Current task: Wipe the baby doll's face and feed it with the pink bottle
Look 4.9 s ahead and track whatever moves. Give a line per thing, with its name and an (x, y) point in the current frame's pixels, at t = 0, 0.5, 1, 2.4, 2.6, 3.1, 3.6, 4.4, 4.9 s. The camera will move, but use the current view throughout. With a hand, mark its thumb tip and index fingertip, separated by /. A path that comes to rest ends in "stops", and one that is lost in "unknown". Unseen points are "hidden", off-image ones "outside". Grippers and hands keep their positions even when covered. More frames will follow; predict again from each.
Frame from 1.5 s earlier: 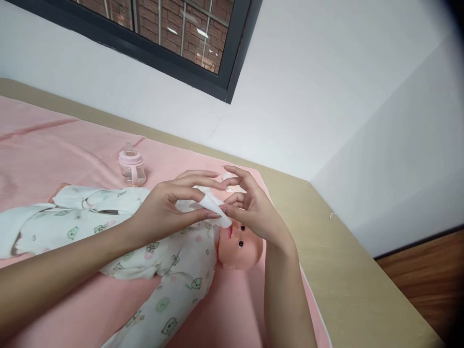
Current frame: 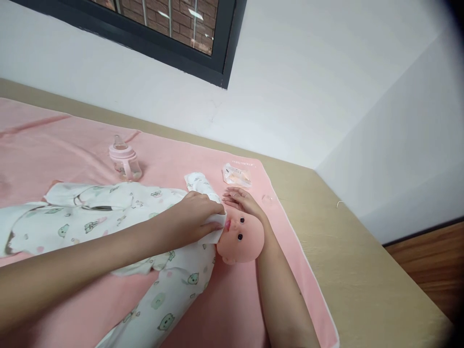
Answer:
white folded wipe: (214, 228) (217, 219) (222, 213) (226, 210) (221, 214) (220, 224) (218, 216) (225, 209) (226, 214)
left hand: (217, 222)/(214, 228) (217, 216)/(217, 221) (221, 211)/(225, 218) (222, 208)/(230, 215) (221, 212)/(225, 218) (214, 225)/(219, 231) (214, 217)/(218, 224) (220, 208)/(229, 215) (221, 210)/(230, 219)

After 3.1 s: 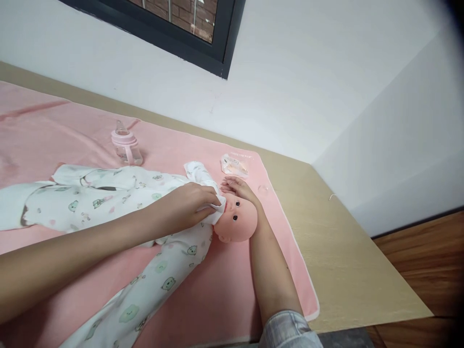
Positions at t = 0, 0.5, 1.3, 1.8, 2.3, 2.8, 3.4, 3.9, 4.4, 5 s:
white folded wipe: (217, 208) (215, 201) (222, 194) (223, 198) (211, 184) (191, 181) (213, 174) (243, 169) (236, 164) (236, 164)
left hand: (211, 207)/(216, 213) (211, 200)/(215, 207) (217, 191)/(225, 199) (218, 193)/(226, 202) (206, 173)/(211, 176) (178, 158)/(190, 166) (158, 137)/(172, 131) (96, 116)/(103, 111) (103, 124)/(104, 118) (130, 152)/(129, 140)
right hand: (226, 181)/(226, 179) (226, 181)/(226, 179) (227, 181)/(226, 179) (227, 181)/(226, 179) (233, 175)/(233, 170) (195, 183)/(184, 181) (218, 168)/(213, 167) (245, 168)/(245, 162) (249, 168)/(249, 162) (261, 186)/(266, 180)

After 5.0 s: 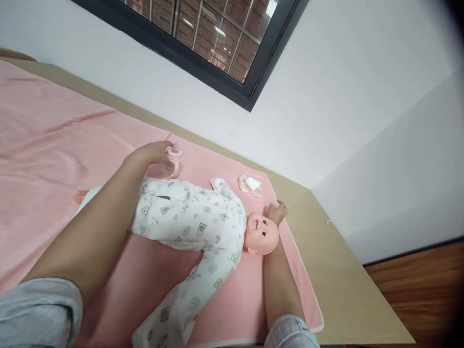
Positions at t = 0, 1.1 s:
pink baby bottle: (173, 160) (196, 150)
left hand: (179, 166)/(174, 154) (199, 157)/(198, 134)

